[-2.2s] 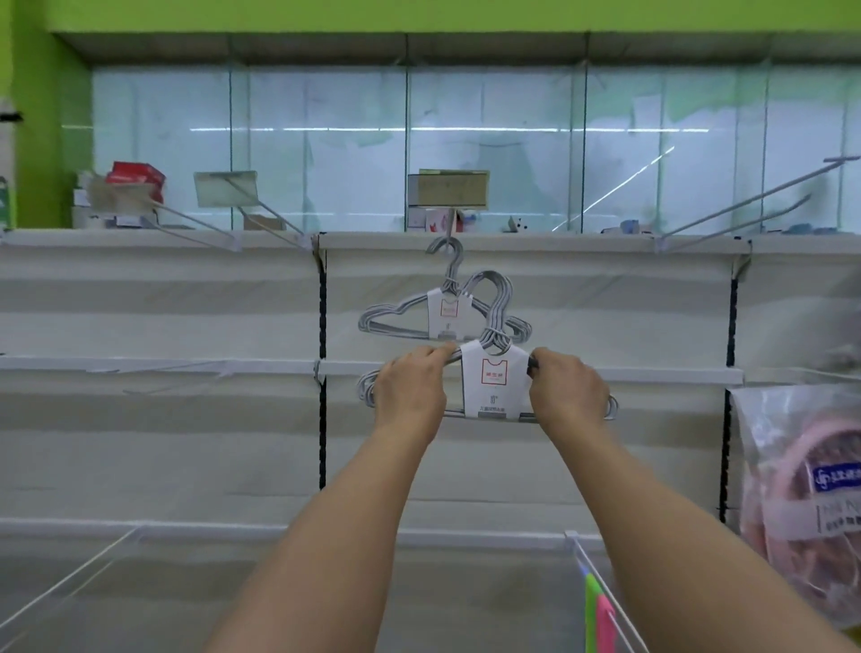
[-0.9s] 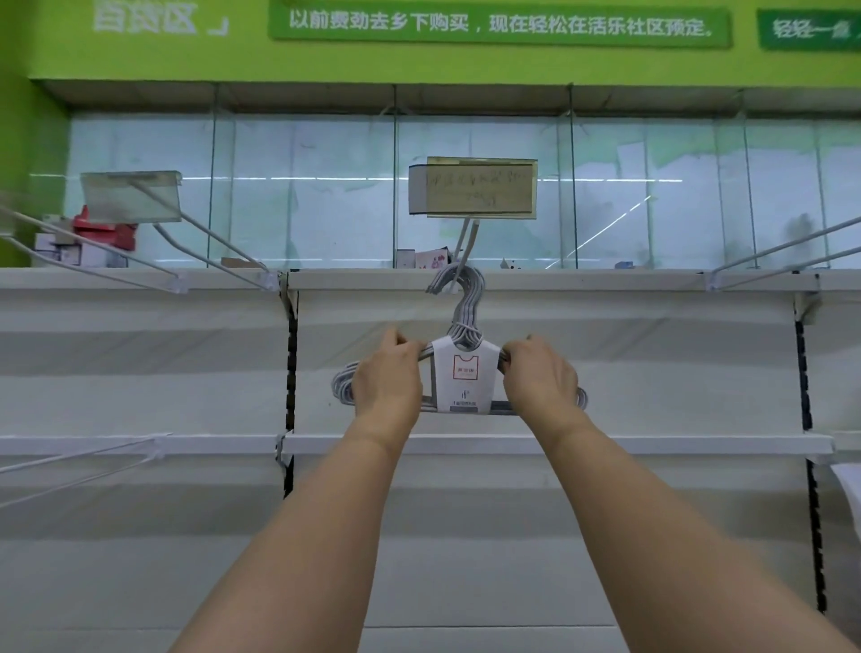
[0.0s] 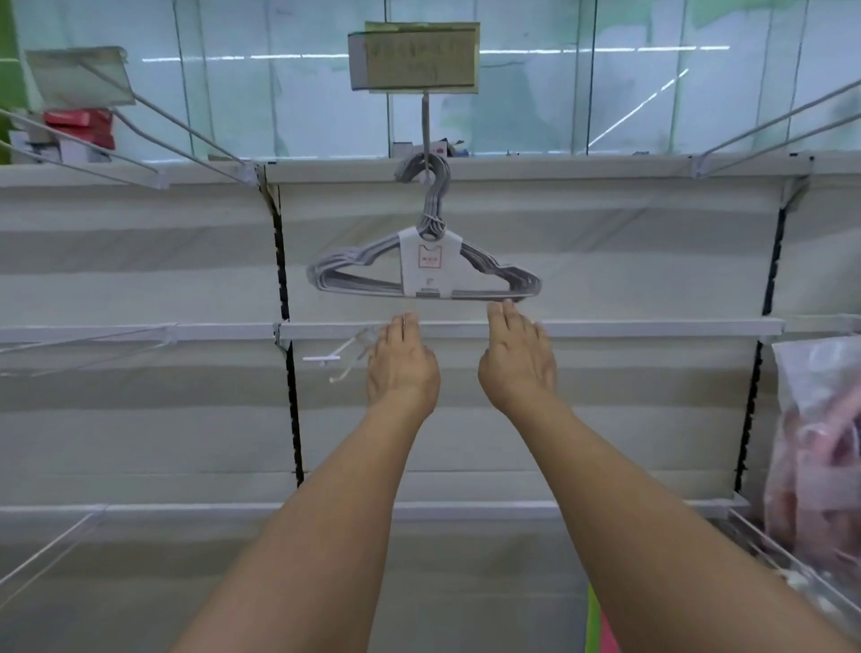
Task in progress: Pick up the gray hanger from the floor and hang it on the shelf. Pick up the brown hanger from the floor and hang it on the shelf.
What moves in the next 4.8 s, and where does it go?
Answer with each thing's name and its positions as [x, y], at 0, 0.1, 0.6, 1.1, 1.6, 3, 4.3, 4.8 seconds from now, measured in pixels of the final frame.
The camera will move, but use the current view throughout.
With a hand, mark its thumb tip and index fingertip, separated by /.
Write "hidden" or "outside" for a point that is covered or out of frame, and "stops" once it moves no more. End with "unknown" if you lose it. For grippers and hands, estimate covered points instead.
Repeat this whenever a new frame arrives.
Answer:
left hand: [419, 340]/[402, 306] [429, 363]/[412, 334] [433, 544]/[420, 509] outside outside outside outside outside
right hand: [497, 346]/[495, 297] [507, 378]/[501, 337] [541, 598]/[539, 560] outside unknown

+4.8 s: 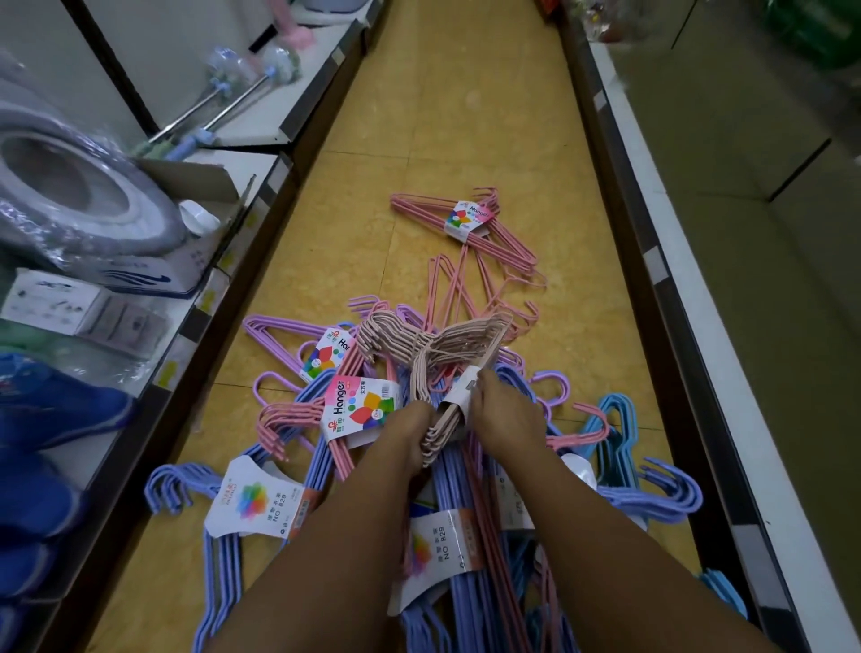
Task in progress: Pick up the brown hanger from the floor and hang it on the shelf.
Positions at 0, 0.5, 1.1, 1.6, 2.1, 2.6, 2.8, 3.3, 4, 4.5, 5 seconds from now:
brown hanger bundle: [451, 370] [450, 358] [680, 53] hidden hidden hidden hidden hidden hidden hidden hidden
left hand: [424, 428]/[429, 428] [399, 399]/[397, 385] [202, 76]/outside unknown
right hand: [474, 382]/[478, 373] [513, 349]/[526, 294] [740, 112]/[717, 97] unknown

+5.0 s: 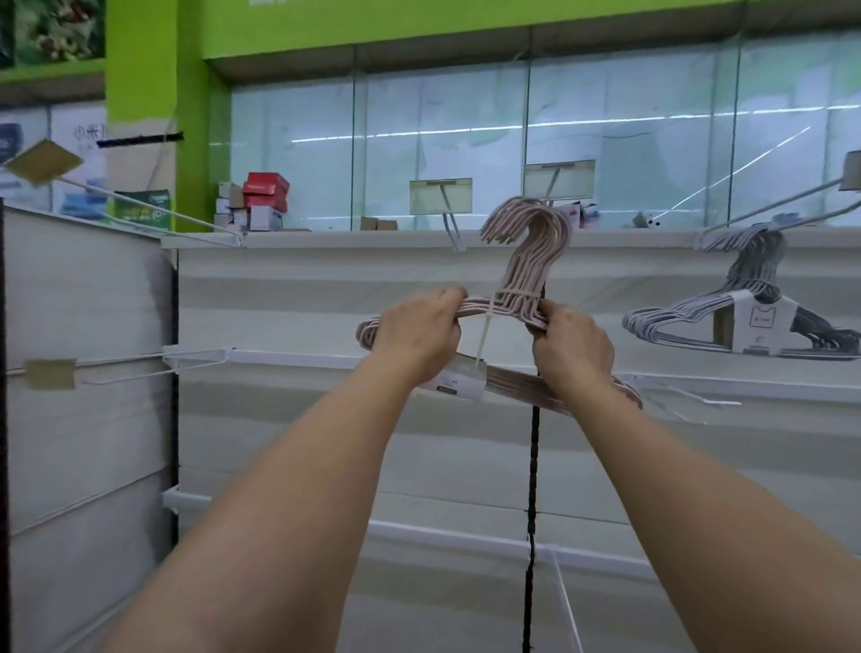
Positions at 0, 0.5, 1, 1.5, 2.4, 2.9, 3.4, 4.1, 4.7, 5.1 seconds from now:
brown hanger bundle: [498, 345] [479, 318] [457, 300] [443, 296] [439, 312] [448, 313] [441, 308] [452, 311] stops
left hand: [449, 309]/[459, 291] [432, 286]/[449, 268] [439, 258]/[447, 221] [441, 246]/[446, 219] [423, 257]/[427, 245] [444, 247]/[443, 230] [444, 216]/[454, 226] [444, 225]/[448, 219] [457, 230]/[463, 214] [455, 244]/[457, 210]
right hand: [551, 325]/[534, 309] [521, 303]/[509, 288] [492, 283]/[489, 281] [473, 282]/[469, 284] [476, 293]/[464, 294] [466, 301]/[464, 277] [455, 244]/[446, 242] [469, 233]/[455, 240] [471, 239]/[456, 242] [460, 237]/[453, 245]

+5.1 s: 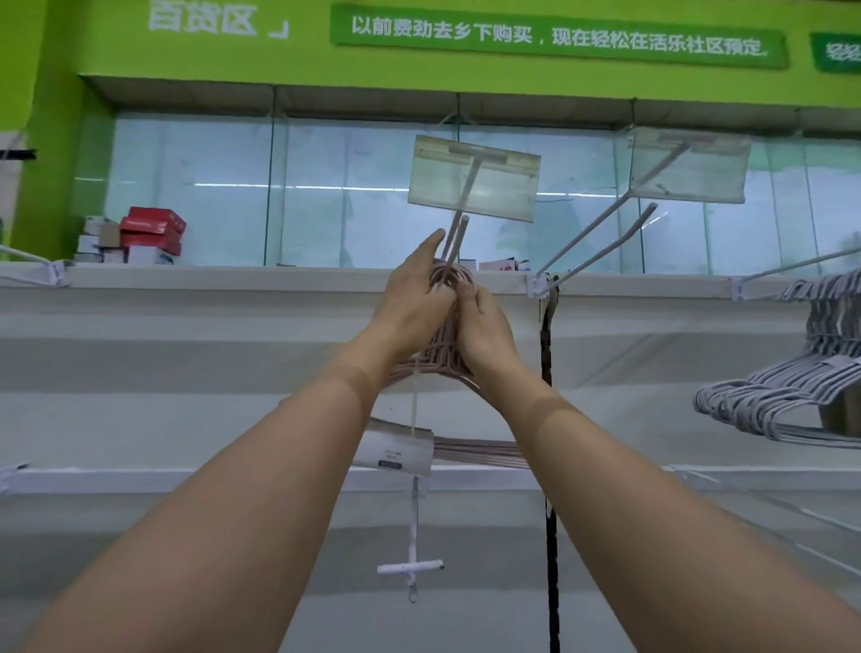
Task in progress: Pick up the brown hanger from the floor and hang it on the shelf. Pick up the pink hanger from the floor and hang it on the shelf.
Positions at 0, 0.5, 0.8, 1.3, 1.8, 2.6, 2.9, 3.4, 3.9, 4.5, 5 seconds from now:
left hand: [452, 284]/[449, 233] [407, 313]/[397, 302] [404, 367]/[395, 364] [320, 504]/[304, 468] outside unknown
right hand: [458, 274]/[440, 287] [448, 329]/[461, 320] [475, 367]/[495, 347] [519, 478]/[540, 423] outside unknown

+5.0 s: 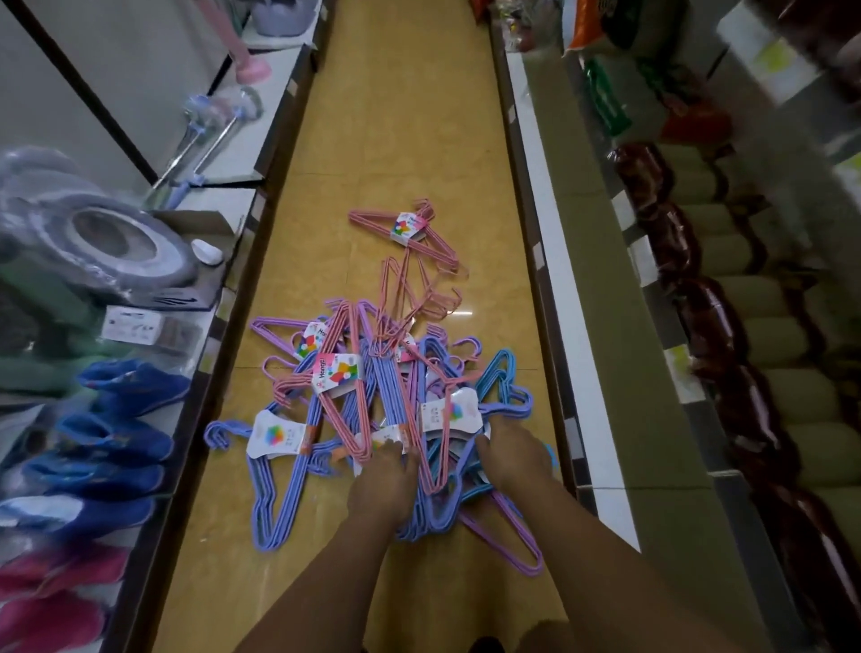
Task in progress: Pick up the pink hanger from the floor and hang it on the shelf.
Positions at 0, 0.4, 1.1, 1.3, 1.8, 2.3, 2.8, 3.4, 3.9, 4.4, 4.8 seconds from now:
pink hangers: [433, 411] [433, 411] [430, 400] [434, 385] [413, 357] [299, 266] outside hidden hidden hidden hidden
left hand: [413, 445]/[403, 443] [413, 440]/[406, 431] [423, 429]/[401, 402] [416, 426]/[398, 398] [368, 356]/[347, 299] [177, 205]/[205, 212] outside unknown
right hand: [479, 428]/[490, 424] [444, 432]/[453, 432] [439, 413]/[439, 412] [447, 403]/[446, 406] [465, 360]/[468, 371] [301, 188]/[328, 194] outside unknown

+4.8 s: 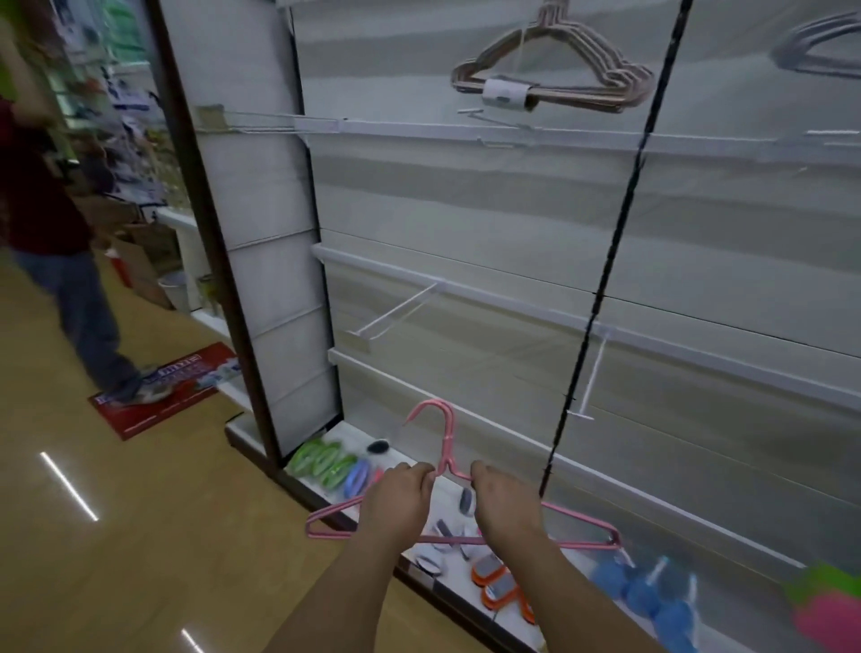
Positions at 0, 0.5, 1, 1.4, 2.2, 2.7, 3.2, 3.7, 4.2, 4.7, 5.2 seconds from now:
pink hangers: [452, 508] [423, 431] [407, 398] [392, 387] [384, 383] [390, 379] [389, 389] [414, 384] [419, 302] [462, 255] [506, 228]
left hand: [431, 464]/[437, 463] [407, 398]/[411, 398] [384, 374]/[393, 370] [368, 364]/[376, 371] [362, 368]/[377, 366] [376, 356]/[385, 358] [371, 368]/[374, 375] [391, 357]/[408, 353] [395, 264]/[414, 265] [440, 212]/[459, 211] [479, 188]/[494, 187]
right hand: [482, 496]/[476, 477] [449, 425]/[441, 412] [434, 392]/[425, 386] [416, 381]/[412, 380] [403, 384]/[398, 378] [407, 384]/[402, 378] [404, 395]/[404, 389] [445, 387]/[441, 377] [456, 291]/[452, 288] [502, 249]/[498, 244] [552, 216]/[545, 210]

